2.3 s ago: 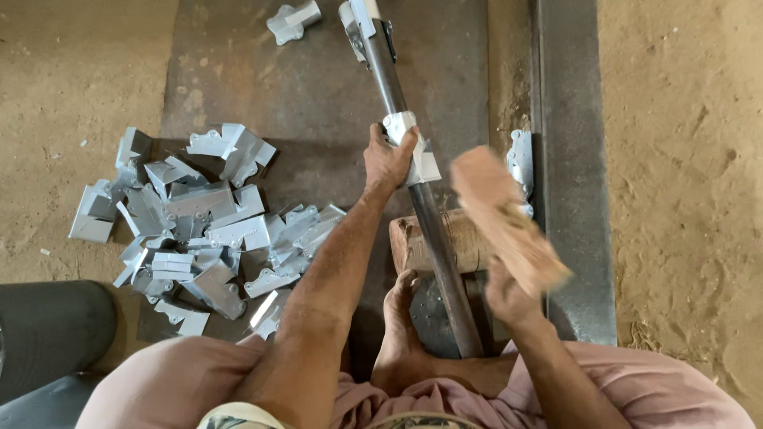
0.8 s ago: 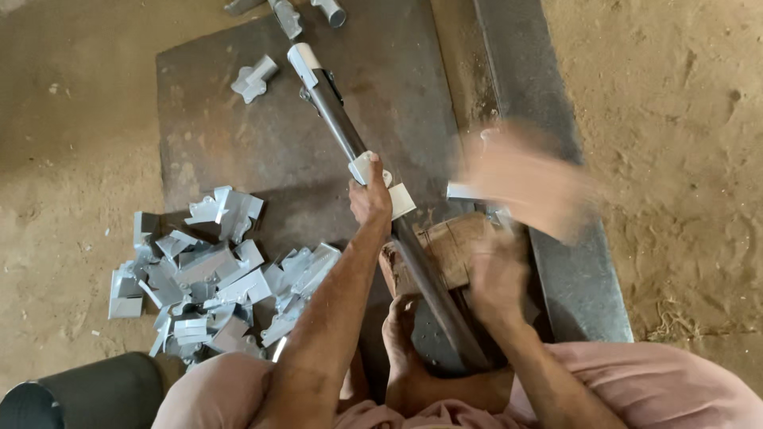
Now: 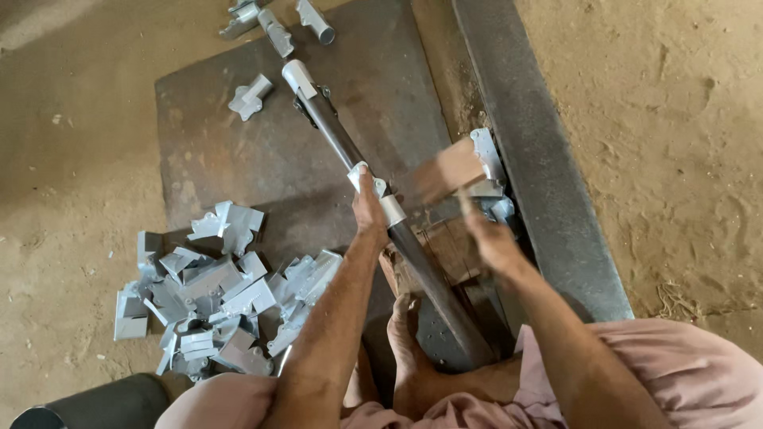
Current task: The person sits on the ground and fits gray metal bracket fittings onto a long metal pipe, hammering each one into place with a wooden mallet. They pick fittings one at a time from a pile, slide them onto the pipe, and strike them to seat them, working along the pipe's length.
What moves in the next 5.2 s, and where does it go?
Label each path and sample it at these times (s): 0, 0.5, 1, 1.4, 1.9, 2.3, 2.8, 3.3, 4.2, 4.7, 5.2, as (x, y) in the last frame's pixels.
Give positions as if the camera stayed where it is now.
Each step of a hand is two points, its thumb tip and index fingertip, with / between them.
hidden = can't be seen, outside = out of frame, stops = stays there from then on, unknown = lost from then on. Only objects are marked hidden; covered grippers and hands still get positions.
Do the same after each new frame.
wooden mallet: (452, 176) (472, 168) (477, 166) (494, 139) (542, 129) (468, 130) (410, 166) (457, 135) (412, 164) (472, 154) (513, 114)
gray metal bracket fitting: (377, 195) (380, 201) (382, 207) (380, 205) (371, 221) (365, 213) (389, 210) (385, 204) (379, 195) (385, 195) (388, 202)
left hand: (362, 168)/(381, 181) (360, 173)/(389, 182) (354, 179)/(391, 182) (370, 174)/(358, 166) (388, 236)/(399, 219) (354, 181)/(348, 179) (347, 166)/(358, 188) (345, 166)/(365, 188) (354, 171)/(382, 174) (382, 165)/(399, 164) (386, 191)/(401, 203)
right hand: (474, 216)/(477, 228) (488, 212)/(491, 211) (478, 214)/(473, 228) (496, 200)/(492, 218) (533, 198)/(545, 207) (471, 209)/(469, 221) (438, 220)/(447, 221) (453, 215)/(456, 218) (437, 224)/(450, 227) (450, 220)/(454, 223) (497, 201)/(489, 214)

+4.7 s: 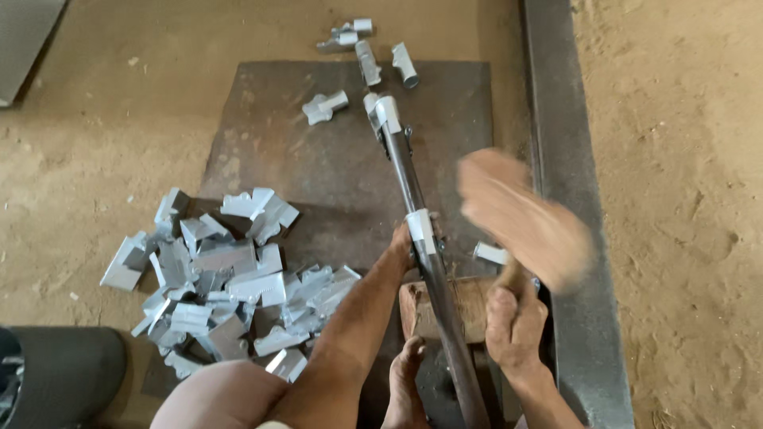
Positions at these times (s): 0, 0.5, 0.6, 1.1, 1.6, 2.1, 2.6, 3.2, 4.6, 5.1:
wooden mallet: (522, 226) (573, 204) (537, 210) (507, 233) (498, 230) (574, 212) (521, 234) (511, 266) (568, 291) (493, 244)
gray metal bracket fitting: (423, 235) (427, 243) (427, 241) (392, 133) stops
gray metal bracket fitting: (273, 217) (273, 217) (273, 217) (273, 217) (300, 213) (429, 229) (431, 242) (424, 227) (423, 224) (416, 228)
gray metal bracket fitting: (390, 119) (390, 119) (390, 119) (384, 87) (386, 67) stops
left hand: (421, 207)/(437, 212) (420, 232)/(428, 247) (433, 236)/(433, 245) (308, 170)/(282, 156) (288, 207)/(286, 200) (401, 243)/(413, 217) (436, 259)/(410, 230) (432, 208)/(402, 208) (424, 201)/(398, 215) (414, 200)/(399, 217)
right hand: (485, 279)/(482, 283) (535, 277)/(519, 286) (517, 273)/(506, 286) (497, 285)/(493, 298) (492, 284)/(494, 278) (558, 299)/(545, 312) (518, 313)/(516, 321) (516, 311)/(520, 304) (521, 315)/(518, 310) (505, 287)/(506, 290)

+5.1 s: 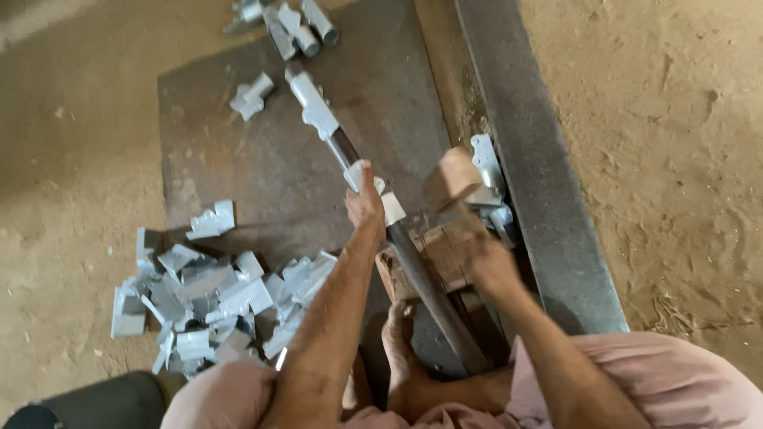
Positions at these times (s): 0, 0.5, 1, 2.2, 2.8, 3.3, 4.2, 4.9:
wooden mallet: (454, 186) (548, 151) (431, 201) (529, 181) (435, 174) (464, 145) (417, 175) (401, 182)
gray metal bracket fitting: (376, 193) (375, 195) (373, 199) (364, 206) (386, 209) (385, 210) (384, 206) (390, 204)
left hand: (368, 164)/(365, 184) (363, 165)/(377, 181) (355, 169)/(386, 183) (381, 233)/(399, 220) (377, 172)/(367, 176) (348, 167)/(361, 190) (346, 176)/(378, 180) (383, 173)/(398, 172)
right hand: (475, 226)/(480, 226) (495, 214)/(484, 236) (461, 233)/(458, 247) (506, 212)/(499, 230) (453, 227)/(460, 228) (450, 220)/(458, 220) (438, 230)/(453, 231) (437, 238)/(451, 237)

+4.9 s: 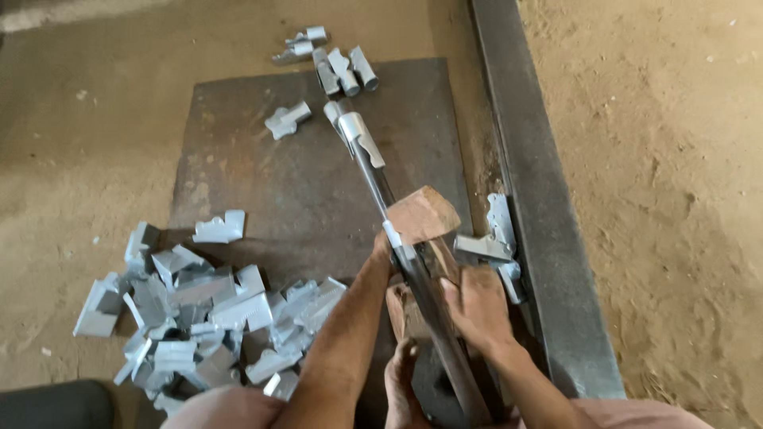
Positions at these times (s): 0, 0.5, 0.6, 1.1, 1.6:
wooden mallet: (424, 222) (465, 251) (465, 259) (468, 258) (523, 234)
gray metal bracket fitting: (360, 141) (360, 141) (358, 139) (360, 132) (357, 120)
gray metal bracket fitting: (399, 243) (405, 231) (406, 228) (411, 218) (382, 161)
long metal pipe: (410, 265) (413, 256) (413, 254) (418, 243) (413, 245)
left hand: (397, 212)/(411, 214) (406, 272)/(408, 260) (421, 305)/(412, 272) (416, 338)/(400, 286) (398, 183)/(387, 194)
right hand: (451, 281)/(463, 283) (445, 328)/(478, 318) (441, 339)/(478, 321) (448, 338)/(477, 323) (505, 301)/(511, 306)

